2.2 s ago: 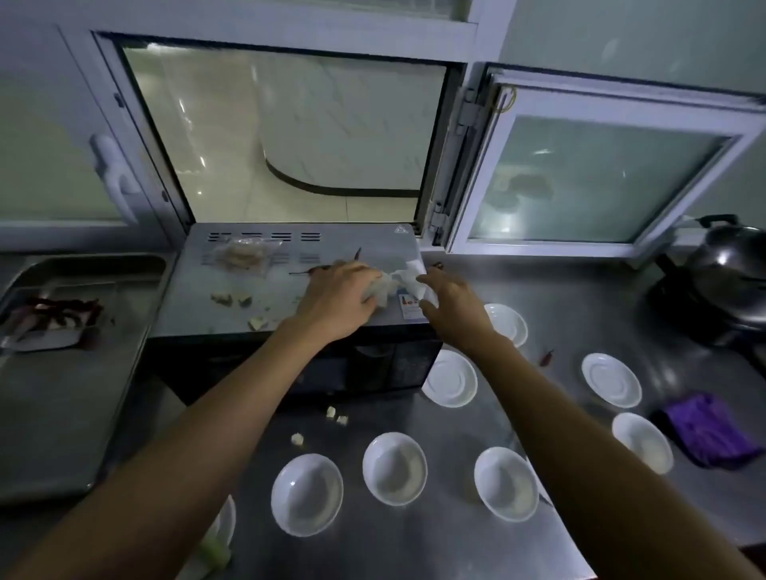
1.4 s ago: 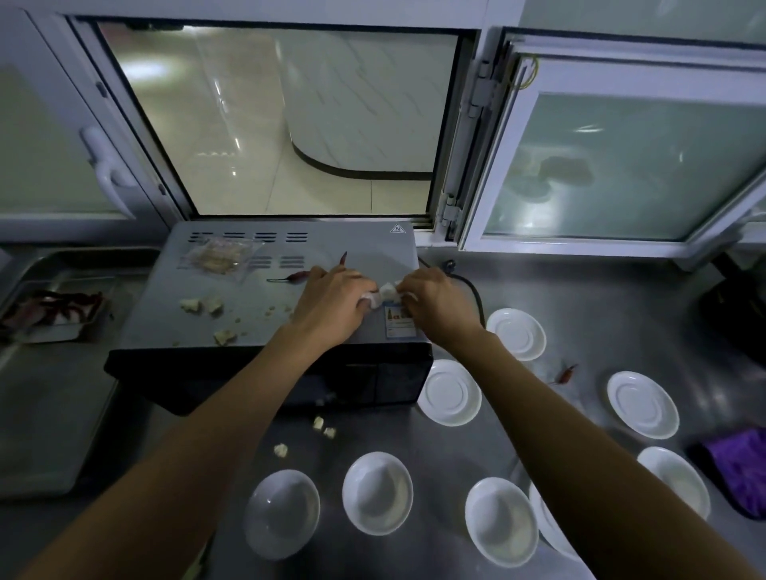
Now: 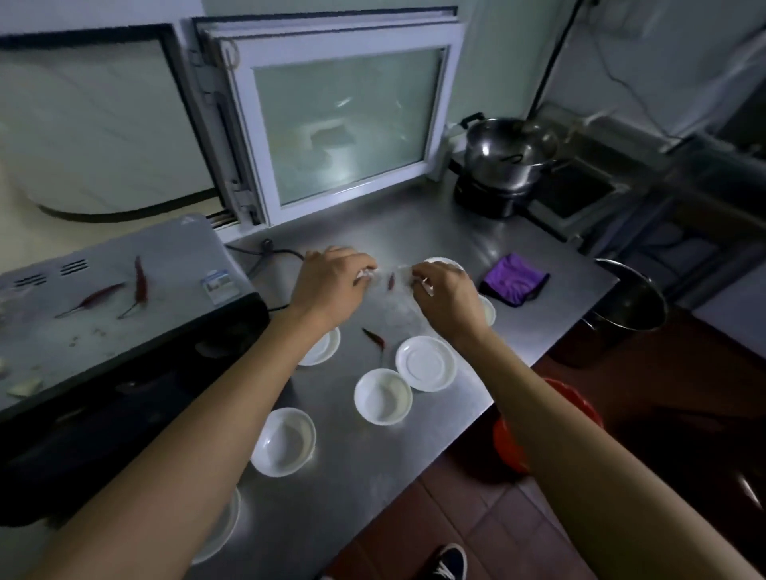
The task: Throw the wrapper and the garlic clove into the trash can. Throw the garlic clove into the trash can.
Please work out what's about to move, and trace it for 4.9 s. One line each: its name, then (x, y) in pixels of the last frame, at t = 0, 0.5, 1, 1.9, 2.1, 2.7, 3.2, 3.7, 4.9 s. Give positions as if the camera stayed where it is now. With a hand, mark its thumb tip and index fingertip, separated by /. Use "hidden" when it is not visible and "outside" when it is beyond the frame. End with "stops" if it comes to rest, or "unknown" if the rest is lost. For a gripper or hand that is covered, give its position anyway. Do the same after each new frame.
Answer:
crumpled white wrapper: (365, 275) (577, 337) (625, 379) (572, 414) (564, 422) (544, 431) (532, 439) stops
crumpled white wrapper: (423, 283) (616, 345) (659, 396) (597, 431) (586, 435) (564, 438) (548, 444) stops
left hand: (365, 276)/(371, 267) (604, 330)/(609, 323) (657, 368)/(660, 365) (596, 393)/(602, 393) (586, 403)/(591, 401) (562, 415)/(567, 414) (547, 426)/(551, 425) (557, 419)/(556, 414) (675, 289)/(661, 272)
right hand: (420, 280)/(415, 276) (651, 356)/(645, 349) (698, 401)/(691, 395) (618, 421)/(616, 426) (607, 427)/(603, 431) (583, 438)/(578, 436) (565, 443)/(559, 442) (574, 441)/(571, 436) (718, 287)/(706, 266)

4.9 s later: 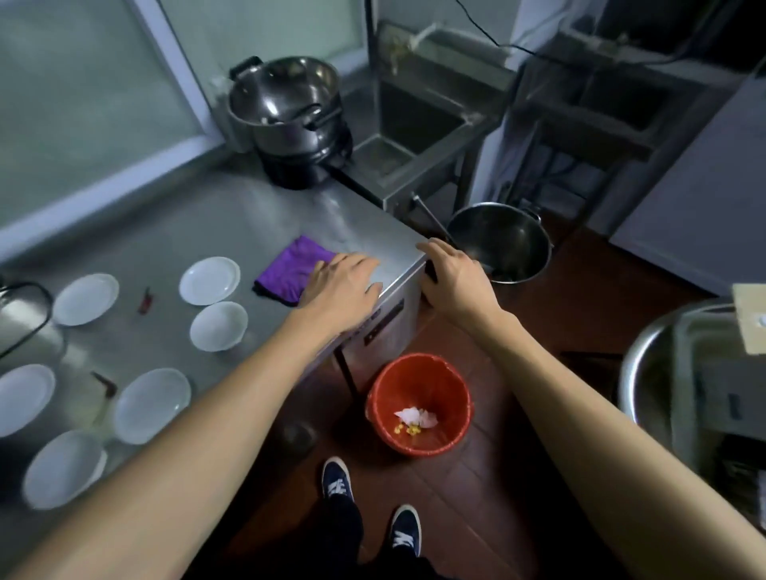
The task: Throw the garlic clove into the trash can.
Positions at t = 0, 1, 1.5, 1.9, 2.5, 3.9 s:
left hand: (379, 282)/(375, 258) outside outside outside outside outside
right hand: (423, 273)/(419, 243) outside outside outside outside outside

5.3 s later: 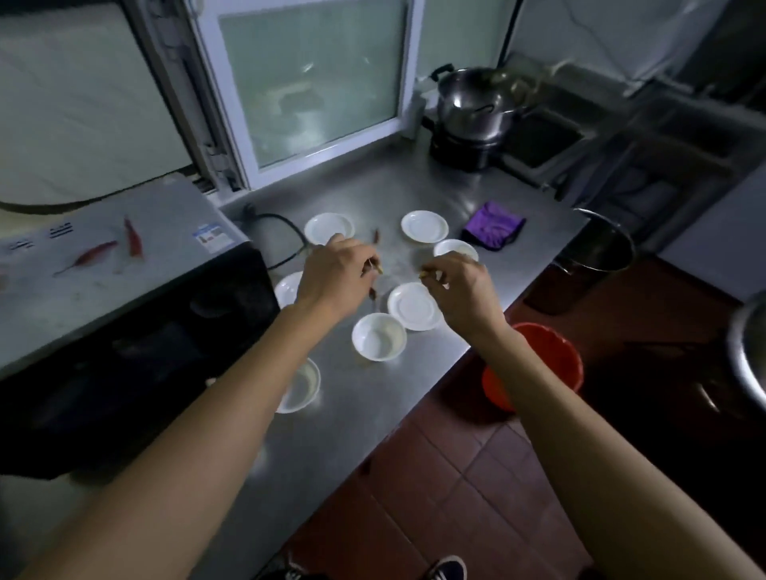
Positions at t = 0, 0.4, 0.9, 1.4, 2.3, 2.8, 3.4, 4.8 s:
garlic clove: (376, 265) (571, 286) (626, 280) (627, 303) (557, 360) hidden hidden hidden
garlic clove: (424, 274) (608, 301) (655, 293) (648, 314) (574, 370) hidden hidden hidden
garlic clove: (431, 276) (617, 304) (663, 296) (654, 317) (577, 370) (555, 362) hidden hidden
left hand: (372, 269)/(372, 264) (569, 286)/(567, 282) (625, 274)/(625, 271) (630, 298)/(628, 297) (559, 357)/(559, 359) (542, 355)/(541, 351) (568, 333)/(565, 332) (551, 232)/(536, 220)
right hand: (427, 277)/(425, 277) (615, 309)/(610, 301) (658, 295)/(654, 292) (651, 315)/(647, 314) (576, 369)/(572, 370) (561, 370)/(560, 366) (581, 345)/(579, 341) (578, 226)/(567, 212)

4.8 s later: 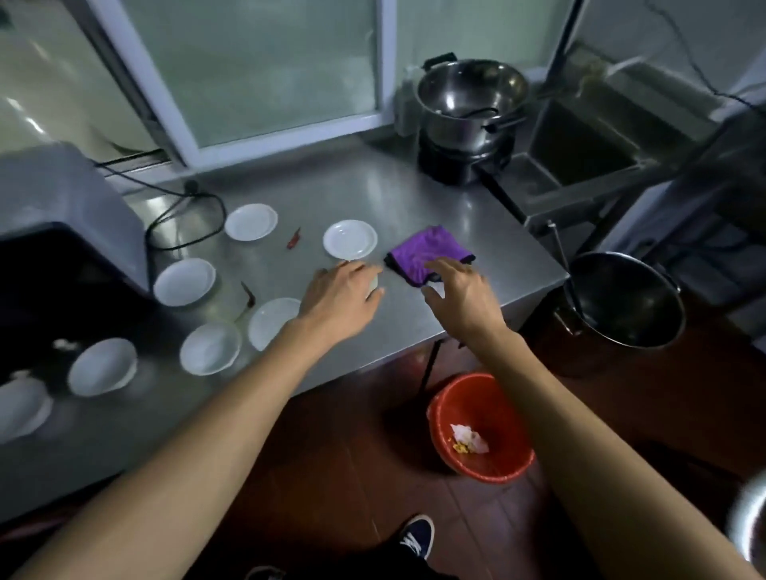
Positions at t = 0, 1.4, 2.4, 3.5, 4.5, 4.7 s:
garlic clove: hidden outside outside (7, 373) stops
left hand: (379, 287)/(378, 268) outside outside/(3, 369) (7, 375)/(22, 368) (3, 377)/(16, 376) outside/(8, 378)
right hand: (427, 289)/(428, 267) outside (51, 356)/(48, 346) (49, 341)/(57, 353) (47, 353)/(42, 354) (45, 356)/(39, 354)

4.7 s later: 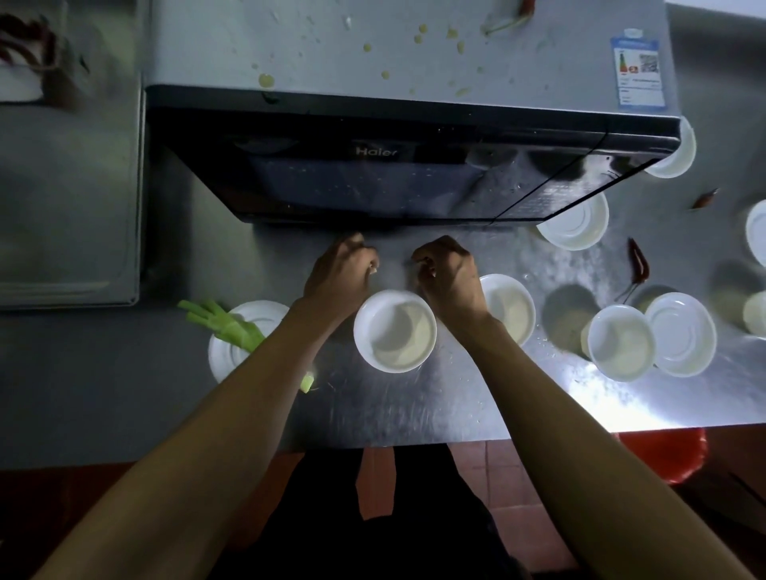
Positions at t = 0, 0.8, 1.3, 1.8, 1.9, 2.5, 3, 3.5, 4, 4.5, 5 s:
garlic clove: (372, 268) (428, 247) (657, 343) outside outside outside outside outside (729, 451) hidden hidden
pair of garlic cloves: (426, 268) (483, 265) (727, 400) outside outside outside outside outside (737, 482) hidden hidden
left hand: (359, 265)/(367, 270) (414, 247)/(424, 250) (633, 333)/(644, 334) outside outside outside outside outside (718, 447)/(722, 446) (719, 453)/(720, 450) outside
right hand: (433, 269)/(418, 259) (492, 271)/(475, 255) (717, 402)/(703, 380) outside outside outside outside outside (727, 491)/(720, 478) (730, 489)/(722, 477) outside

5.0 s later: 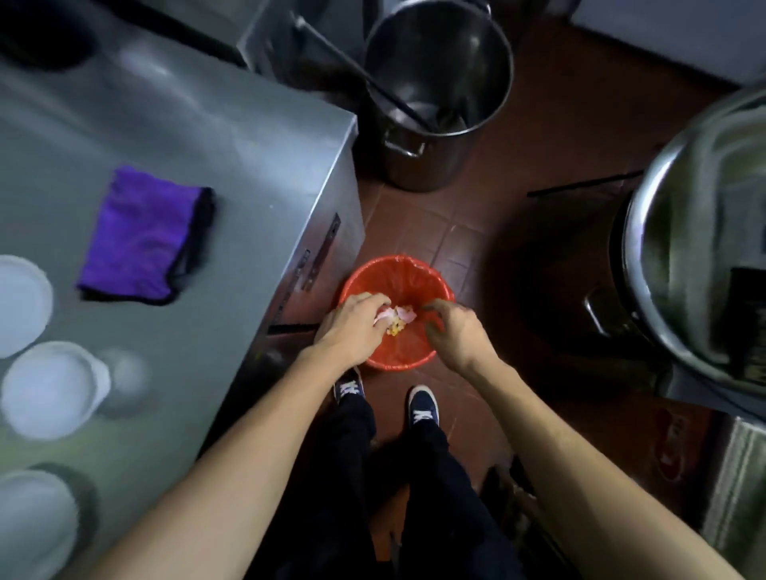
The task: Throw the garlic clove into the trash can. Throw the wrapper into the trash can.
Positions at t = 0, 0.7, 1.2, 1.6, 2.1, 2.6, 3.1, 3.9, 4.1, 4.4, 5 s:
left hand: (387, 317)/(391, 299) (205, 378)/(175, 334) outside outside outside outside unknown
right hand: (431, 324)/(422, 310) (286, 342)/(259, 300) outside outside outside unknown

